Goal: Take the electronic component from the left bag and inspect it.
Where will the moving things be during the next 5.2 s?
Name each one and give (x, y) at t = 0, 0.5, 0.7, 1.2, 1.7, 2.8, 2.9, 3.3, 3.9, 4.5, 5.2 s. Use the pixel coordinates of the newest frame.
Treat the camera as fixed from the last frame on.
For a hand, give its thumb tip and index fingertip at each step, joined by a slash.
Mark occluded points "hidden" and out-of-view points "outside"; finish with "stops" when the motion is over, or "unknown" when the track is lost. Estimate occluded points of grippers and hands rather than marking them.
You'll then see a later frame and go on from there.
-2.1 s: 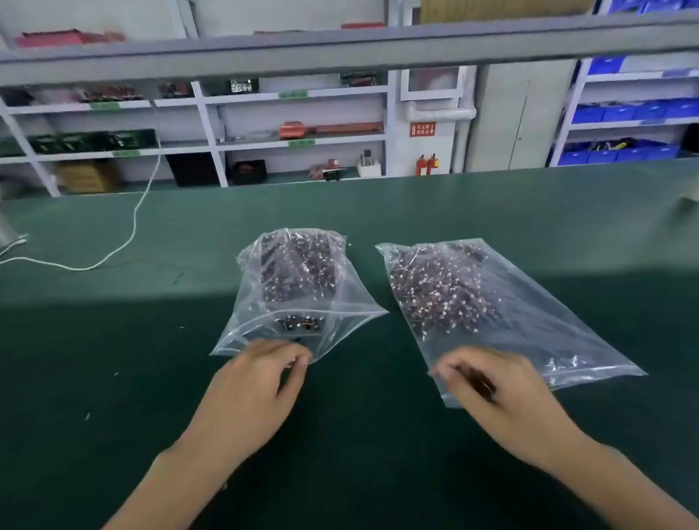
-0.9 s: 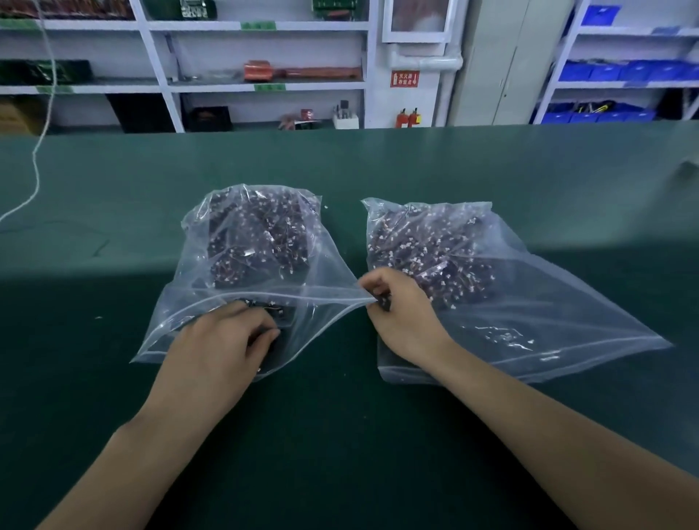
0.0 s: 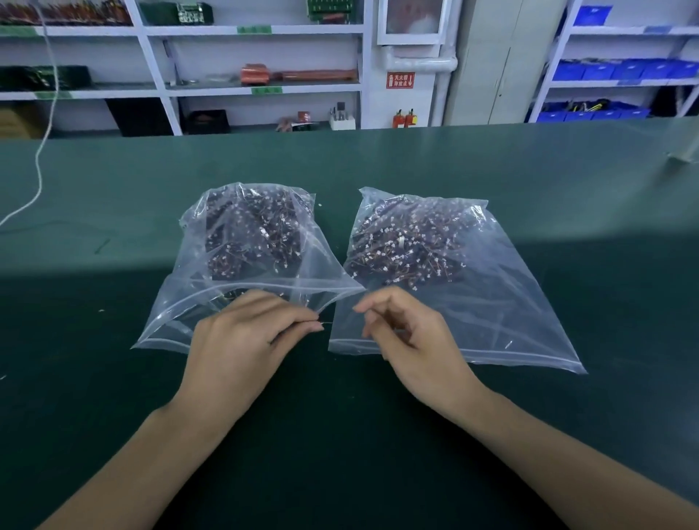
small black wired component: (323, 322) (349, 315) (350, 316) (349, 322) (346, 321) (351, 337) (355, 343) (361, 347) (367, 357) (364, 332) (367, 327)
left hand: (316, 323)/(311, 320) (343, 321)/(343, 312) (339, 322)/(348, 317) (337, 323)/(344, 335) (335, 320)/(340, 331) (339, 334)/(341, 329) (342, 338)/(346, 335) (344, 344)/(349, 343) (355, 350)/(357, 354) (350, 324)/(350, 329) (328, 360)/(355, 344)
right hand: (371, 320)/(358, 314) (364, 312)/(358, 323) (364, 311)/(358, 323) (358, 313)/(355, 325) (360, 315)/(354, 325) (382, 326)/(371, 318) (384, 321)/(374, 314) (380, 336)/(369, 331) (383, 331)/(386, 336) (382, 311)/(379, 301) (377, 316)/(374, 304)

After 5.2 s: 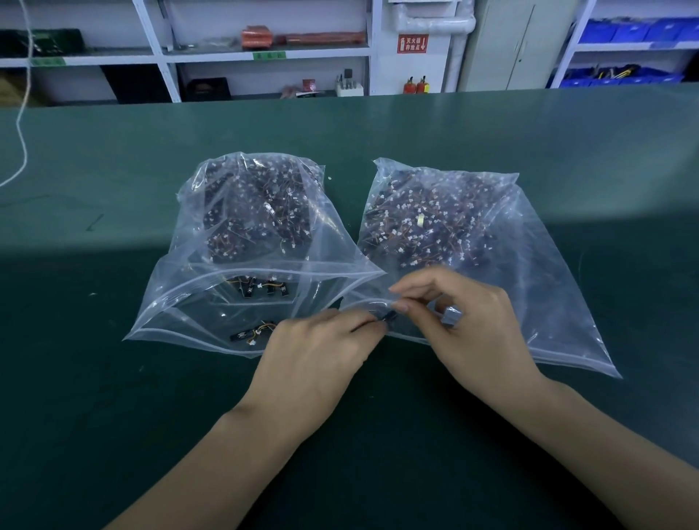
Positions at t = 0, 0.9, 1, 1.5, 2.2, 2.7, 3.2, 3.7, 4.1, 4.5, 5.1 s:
small black wired component: hidden hidden hidden hidden (259, 324) (266, 316) (294, 297) (372, 321) (369, 320) (367, 314) (371, 318)
left hand: (344, 352)/(374, 335) (351, 321)/(383, 307) (345, 313)/(378, 305) (359, 343)/(382, 334) (284, 318)/(262, 313) (286, 322)/(282, 294) (299, 295)/(298, 290) (372, 337)/(356, 295) (370, 334)/(352, 307) (344, 319)/(346, 328) (351, 322)/(349, 337)
right hand: (401, 304)/(399, 291) (400, 303)/(398, 293) (400, 300)/(399, 291) (405, 294)/(402, 290) (413, 300)/(405, 294) (410, 304)/(392, 296) (408, 301)/(394, 294) (390, 314)/(381, 308) (379, 324)/(379, 325) (386, 314)/(387, 320) (384, 320)/(381, 326)

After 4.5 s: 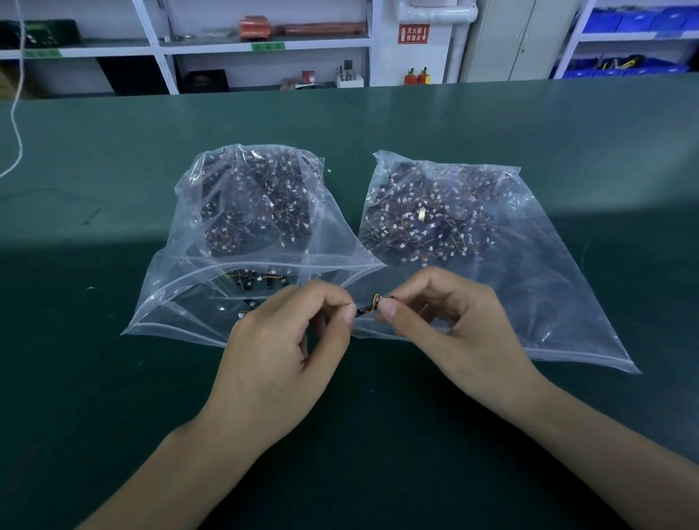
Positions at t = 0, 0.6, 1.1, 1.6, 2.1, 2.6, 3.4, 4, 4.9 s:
small black wired component: (368, 307) (371, 312) (370, 315) (373, 312) (372, 311) (386, 314) (393, 322) hidden hidden
small black wired component: hidden hidden hidden hidden hidden hidden (254, 305) (257, 312) (373, 313)
left hand: (344, 313)/(347, 322) (351, 316)/(349, 330) (350, 318)/(348, 331) (352, 312)/(350, 326) (343, 306)/(350, 296) (362, 310)/(362, 309) (360, 305)/(320, 343) (273, 313)/(267, 302) (356, 318)/(358, 297)
right hand: (386, 307)/(388, 314) (385, 313)/(382, 319) (384, 314)/(380, 322) (388, 310)/(383, 320) (408, 324)/(393, 302) (411, 308)/(398, 287) (411, 322)/(394, 307) (399, 326)/(390, 304) (388, 316)/(383, 319)

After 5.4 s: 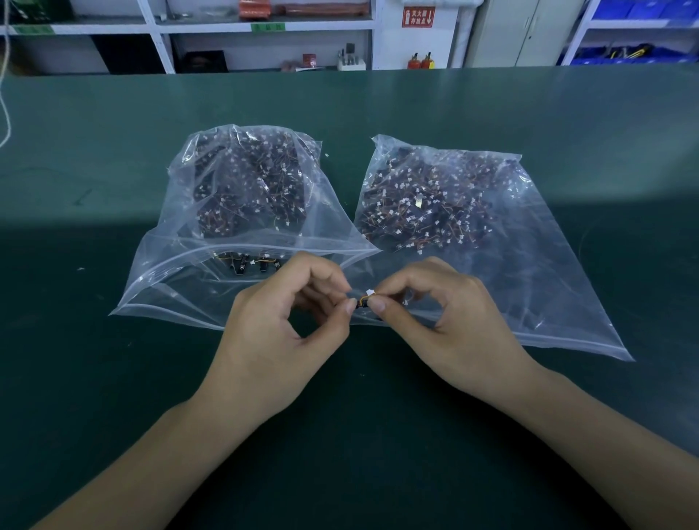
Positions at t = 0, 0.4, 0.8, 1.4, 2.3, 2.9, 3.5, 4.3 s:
small black wired component: (363, 301) (365, 298) (376, 306) (384, 307) hidden hidden hidden hidden
small black wired component: hidden hidden (265, 263) (265, 263) (272, 268) (281, 273) (330, 280) (366, 297)
left hand: (349, 308)/(344, 294) (350, 301)/(346, 290) (349, 301)/(356, 293) (359, 322)/(359, 320) (267, 279)/(272, 259) (271, 284)/(276, 278) (309, 275)/(319, 269) (344, 291)/(344, 265)
right hand: (375, 302)/(373, 309) (378, 303)/(377, 300) (416, 309)/(396, 297) (412, 305)/(391, 291) (398, 317)/(382, 294) (396, 319)/(381, 290) (385, 302)/(379, 279) (394, 281)/(382, 284)

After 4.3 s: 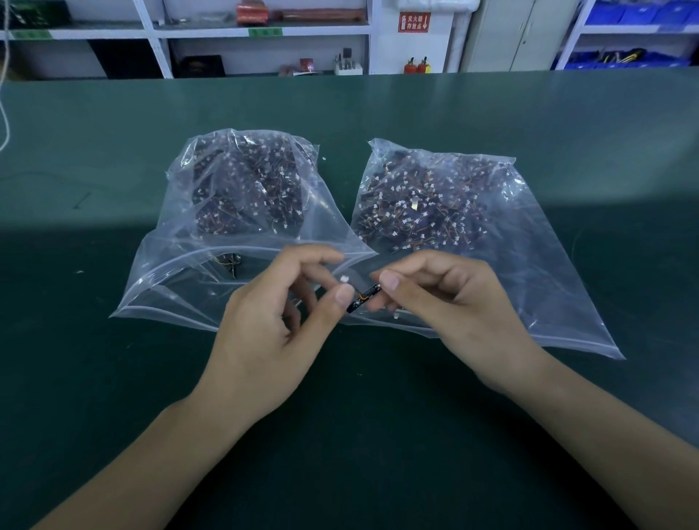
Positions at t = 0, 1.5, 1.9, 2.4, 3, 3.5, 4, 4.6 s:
small black wired component: (364, 297) (360, 300) (364, 289) (387, 298) (387, 309) hidden hidden hidden
small black wired component: hidden hidden hidden hidden hidden hidden (258, 292) (371, 298)
left hand: (342, 291)/(342, 266) (339, 299)/(335, 315) (335, 287)/(335, 288) (348, 297)/(348, 292) (363, 311)/(361, 320) (285, 284)/(252, 291) (268, 289)/(259, 296) (351, 303)/(353, 296)
right hand: (391, 281)/(380, 285) (373, 301)/(376, 312) (372, 302)/(377, 294) (419, 297)/(403, 280) (410, 306)/(393, 295) (401, 323)/(389, 306) (398, 321)/(387, 297) (376, 300)/(373, 295)

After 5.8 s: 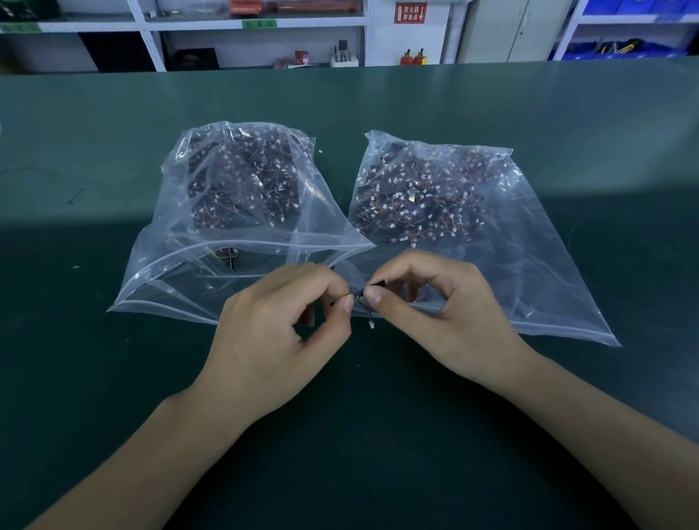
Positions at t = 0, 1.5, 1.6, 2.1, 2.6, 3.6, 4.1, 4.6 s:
small black wired component: (362, 294) (380, 296) (386, 297) (388, 301) hidden hidden hidden hidden
small black wired component: (299, 287) (299, 287) (299, 287) (299, 287) (302, 291) (352, 292) (359, 290) (361, 293)
left hand: (340, 299)/(335, 313) (351, 310)/(355, 309) (361, 315)/(368, 311) (283, 274)/(253, 299) (299, 296)/(275, 306) (347, 294)/(342, 285) (338, 290)/(336, 303) (342, 293)/(340, 307)
right hand: (373, 295)/(371, 297) (411, 300)/(387, 279) (411, 302)/(387, 279) (397, 313)/(380, 288) (372, 329)/(379, 284) (376, 296)/(372, 302) (375, 291)/(371, 293) (376, 292)/(374, 296)

